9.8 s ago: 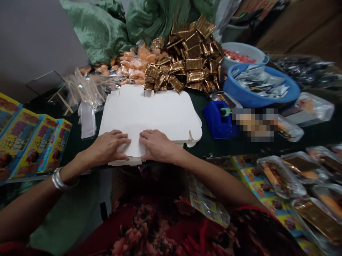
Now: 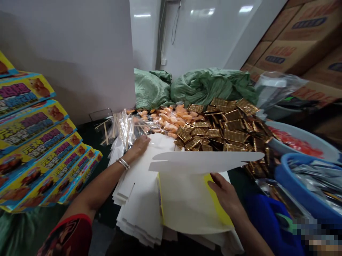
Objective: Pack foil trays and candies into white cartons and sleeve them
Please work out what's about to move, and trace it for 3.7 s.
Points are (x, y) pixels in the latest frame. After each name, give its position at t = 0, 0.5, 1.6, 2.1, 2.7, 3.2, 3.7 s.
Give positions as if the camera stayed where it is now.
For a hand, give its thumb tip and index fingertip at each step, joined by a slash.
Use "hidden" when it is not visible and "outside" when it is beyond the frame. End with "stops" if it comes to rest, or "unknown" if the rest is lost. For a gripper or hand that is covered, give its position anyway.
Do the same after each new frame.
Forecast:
white and yellow folding carton: (193, 192) (195, 178) (192, 180) stops
clear packet of wooden sticks: hidden (116, 129) hidden (131, 214) outside (138, 241) (116, 236)
left hand: (148, 143)/(149, 145) (125, 132)/(123, 130) (132, 181)/(136, 171) (123, 160)/(122, 155) (125, 153)/(122, 143) outside/(57, 244) outside
right hand: (208, 180)/(206, 175) (207, 177)/(207, 175) (124, 196)/(129, 200) (132, 222)/(121, 206) outside (135, 224)/(127, 213) (106, 218)/(107, 217)

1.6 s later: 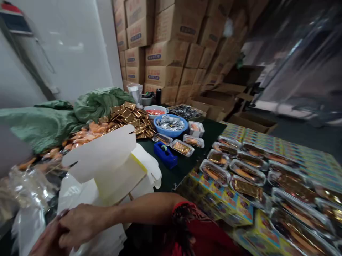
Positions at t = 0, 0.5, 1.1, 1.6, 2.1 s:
clear packet of wooden sticks: hidden (78, 250) outside outside outside
left hand: (64, 225)/(70, 211) (37, 219)/(34, 216) (43, 211)/(30, 206) outside unknown
right hand: (58, 247)/(66, 242) (82, 254)/outside outside (94, 255)/outside outside

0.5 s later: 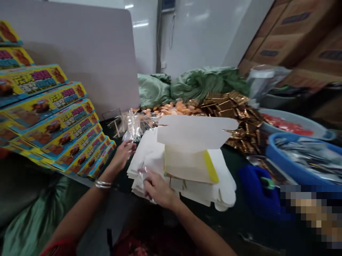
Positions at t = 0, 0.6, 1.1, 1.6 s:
clear packet of wooden sticks: (145, 178) (132, 215) (151, 201) (135, 193)
left hand: (136, 144)/(134, 141) (136, 141)/(133, 134) (99, 196)/(101, 186) (56, 201)/(67, 190)
right hand: (146, 182)/(137, 173) (141, 218)/(137, 218) (148, 189)/(140, 184) (127, 181)/(126, 184)

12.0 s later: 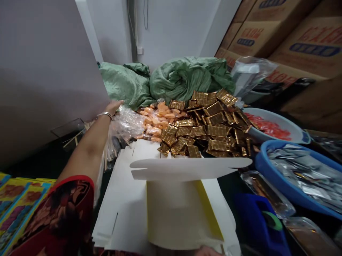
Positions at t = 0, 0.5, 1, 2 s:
clear packet of wooden sticks: hidden outside outside (106, 255)

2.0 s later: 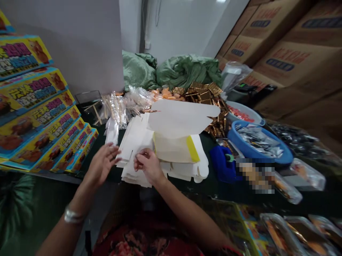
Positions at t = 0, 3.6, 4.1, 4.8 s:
clear packet of wooden sticks: (137, 154) (120, 129) stops
left hand: (114, 143)/(115, 141) (116, 140)/(120, 145) stops

